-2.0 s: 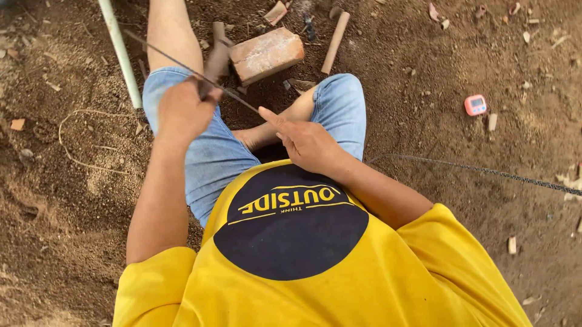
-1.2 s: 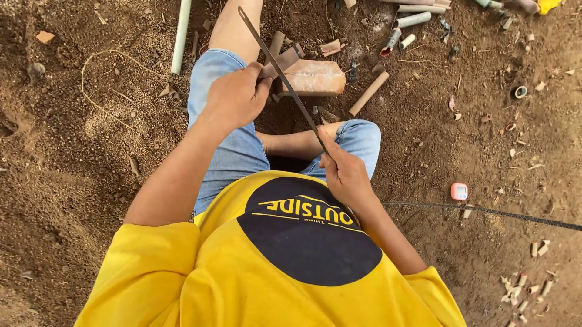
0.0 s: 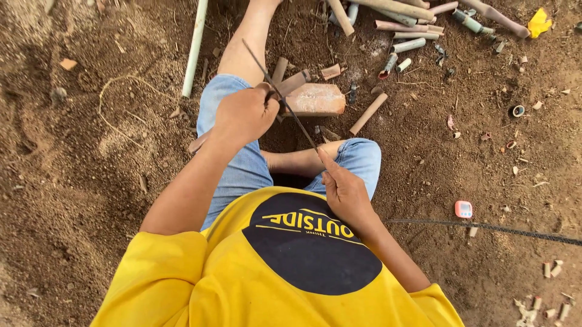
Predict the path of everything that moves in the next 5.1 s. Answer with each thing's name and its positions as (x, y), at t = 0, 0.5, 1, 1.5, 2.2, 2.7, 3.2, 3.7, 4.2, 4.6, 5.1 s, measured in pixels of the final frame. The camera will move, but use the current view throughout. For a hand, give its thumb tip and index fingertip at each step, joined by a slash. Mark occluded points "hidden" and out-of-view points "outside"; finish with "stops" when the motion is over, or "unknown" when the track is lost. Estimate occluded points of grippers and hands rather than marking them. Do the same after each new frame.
thin hacksaw blade: (284, 101) (286, 103) (281, 100) (283, 94) (282, 95) (281, 91) (280, 96) (278, 92) (277, 92) stops
brown pipe piece: (252, 109) (247, 102) (246, 106) (240, 92) (239, 92) (241, 94) (236, 89) (242, 96) (240, 95) (240, 96) (233, 86)
left hand: (269, 97)/(264, 100) (267, 92)/(257, 96) (267, 87)/(259, 101) (260, 83)/(249, 85) (259, 81)/(248, 89) (265, 85)/(251, 89) (256, 79)/(244, 85) (260, 80)/(254, 90) (259, 86)/(250, 93) (261, 86)/(249, 88) (254, 75)/(242, 81)
right hand: (327, 174)/(320, 149) (324, 172)/(317, 151) (320, 167)/(312, 144) (324, 170)/(319, 140) (322, 170)/(315, 139) (320, 167)/(314, 135) (318, 167)/(312, 142) (321, 164)/(313, 137) stops

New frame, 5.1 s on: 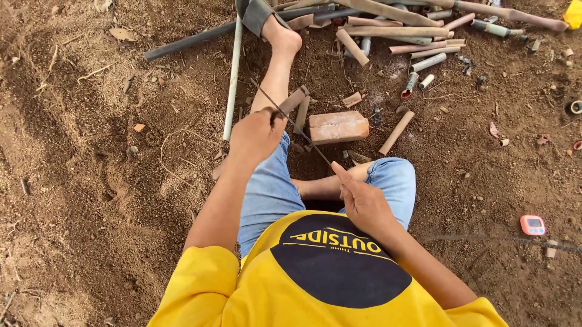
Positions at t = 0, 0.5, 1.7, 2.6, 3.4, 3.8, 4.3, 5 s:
thin hacksaw blade: (296, 126) (299, 126) (299, 130) (315, 119) (310, 125) (307, 124) (299, 125) (301, 120)
brown pipe piece: (263, 130) (275, 138) (267, 133) (271, 116) (268, 117) (267, 123) (262, 127) (281, 138)
left hand: (277, 119)/(271, 125) (289, 129)/(283, 137) (282, 125)/(273, 126) (291, 114)/(279, 103) (286, 113)/(275, 99) (288, 118)/(274, 106) (283, 120)/(267, 112) (299, 130)/(289, 132)
right hand: (344, 186)/(334, 161) (342, 185)/(332, 160) (345, 190)/(336, 163) (350, 192)/(350, 164) (350, 191)/(346, 164) (350, 190)/(344, 164) (346, 191)/(340, 164) (347, 184)/(337, 167)

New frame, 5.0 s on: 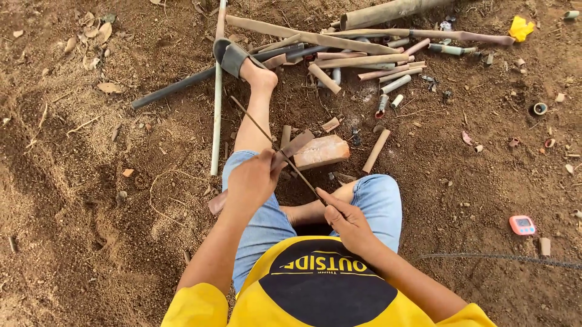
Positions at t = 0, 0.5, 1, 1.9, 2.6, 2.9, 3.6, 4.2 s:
thin hacksaw blade: (280, 152) (289, 156) (295, 148) (297, 141) (320, 172) (315, 175) (282, 175) (280, 173)
brown pipe piece: (264, 170) (276, 173) (295, 185) (291, 176) (229, 155) (231, 155) (231, 154) (238, 156)
left hand: (279, 161)/(270, 165) (289, 170)/(281, 167) (310, 183)/(300, 179) (300, 172)/(293, 177) (243, 149)/(238, 155) (238, 144)/(236, 163) (237, 150)/(239, 165) (241, 157)/(240, 169)
right hand: (330, 206)/(318, 191) (333, 202)/(322, 186) (334, 198)/(324, 182) (340, 197)/(324, 183) (350, 218)/(339, 195) (350, 223)/(338, 200) (344, 229)/(331, 210) (341, 228)/(329, 209)

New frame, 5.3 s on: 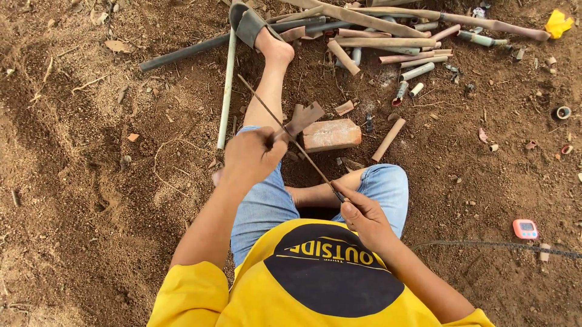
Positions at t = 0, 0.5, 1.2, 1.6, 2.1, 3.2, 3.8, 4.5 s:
thin hacksaw blade: (291, 137) (295, 128) (309, 122) (310, 121) (296, 121) (292, 158) (291, 144) (287, 145)
brown pipe piece: (269, 143) (286, 153) (305, 163) (305, 160) (292, 152) (235, 122) (261, 131) (258, 137)
left hand: (282, 143)/(269, 153) (302, 151)/(286, 162) (326, 165)/(303, 166) (323, 160)/(305, 167) (310, 149)/(292, 160) (250, 116)/(235, 131) (274, 130)/(260, 138) (270, 135)/(258, 142)
right hand: (346, 203)/(336, 183) (347, 196)/(336, 178) (351, 190)/(342, 169) (352, 191)/(342, 170) (347, 198)/(337, 179) (350, 219)/(341, 196) (348, 212)/(340, 191) (344, 209)/(334, 187)

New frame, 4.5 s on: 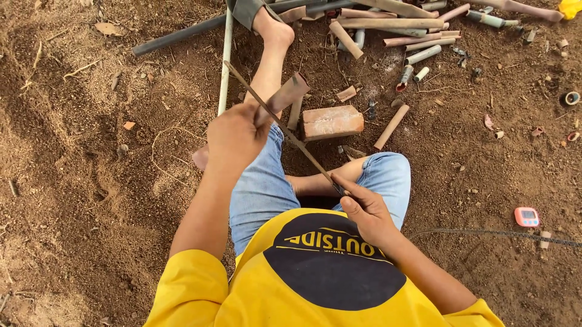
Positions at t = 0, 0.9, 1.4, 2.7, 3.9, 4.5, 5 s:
thin hacksaw blade: (284, 128) (292, 107) (304, 105) (280, 121) (319, 134) (314, 119) (298, 116)
brown pipe piece: (253, 120) (295, 145) (307, 161) (249, 107) (276, 128) (290, 132) (271, 124)
left hand: (266, 117)/(253, 126) (312, 141)/(298, 150) (319, 167)/(312, 163) (267, 102)/(248, 116) (292, 126)/(286, 125) (303, 125)/(295, 129) (283, 118)/(274, 119)
right hand: (343, 195)/(333, 172) (346, 188)/(337, 166) (344, 184)/(333, 167) (339, 195)/(328, 177) (350, 183)/(342, 163) (344, 175)/(337, 148) (340, 185)/(332, 156)

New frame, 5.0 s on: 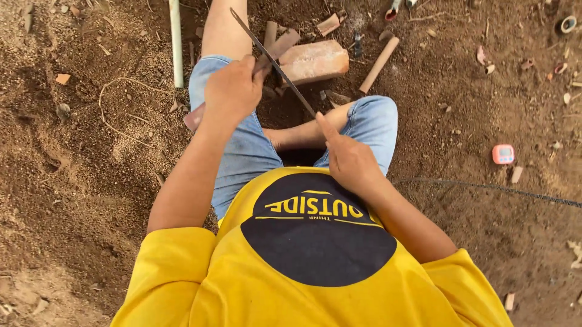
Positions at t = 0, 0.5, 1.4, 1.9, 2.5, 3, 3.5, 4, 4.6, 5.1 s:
thin hacksaw blade: (276, 67) (275, 57) (278, 72) (283, 71) (286, 64) (283, 72) (288, 61) (269, 79) (286, 68) (276, 74)
brown pipe piece: (245, 78) (251, 74) (244, 86) (243, 79) (259, 89) (227, 66) (262, 87) (205, 66) (250, 81) (231, 72)
left hand: (258, 71)/(247, 72) (269, 70)/(254, 74) (267, 77)/(249, 84) (261, 72)/(249, 80) (280, 86)/(262, 90) (248, 58)/(233, 65) (281, 85)/(268, 82) (229, 52)/(212, 64) (265, 80)/(258, 74) (247, 65)/(236, 65)
right hand: (329, 146)/(320, 114) (328, 140)/(316, 108) (326, 143)/(315, 111) (331, 143)/(320, 110) (330, 142)/(318, 110) (332, 147)/(324, 124) (331, 150)/(325, 112) (330, 162)/(316, 127) (331, 149)/(322, 118) (328, 148)/(316, 117)

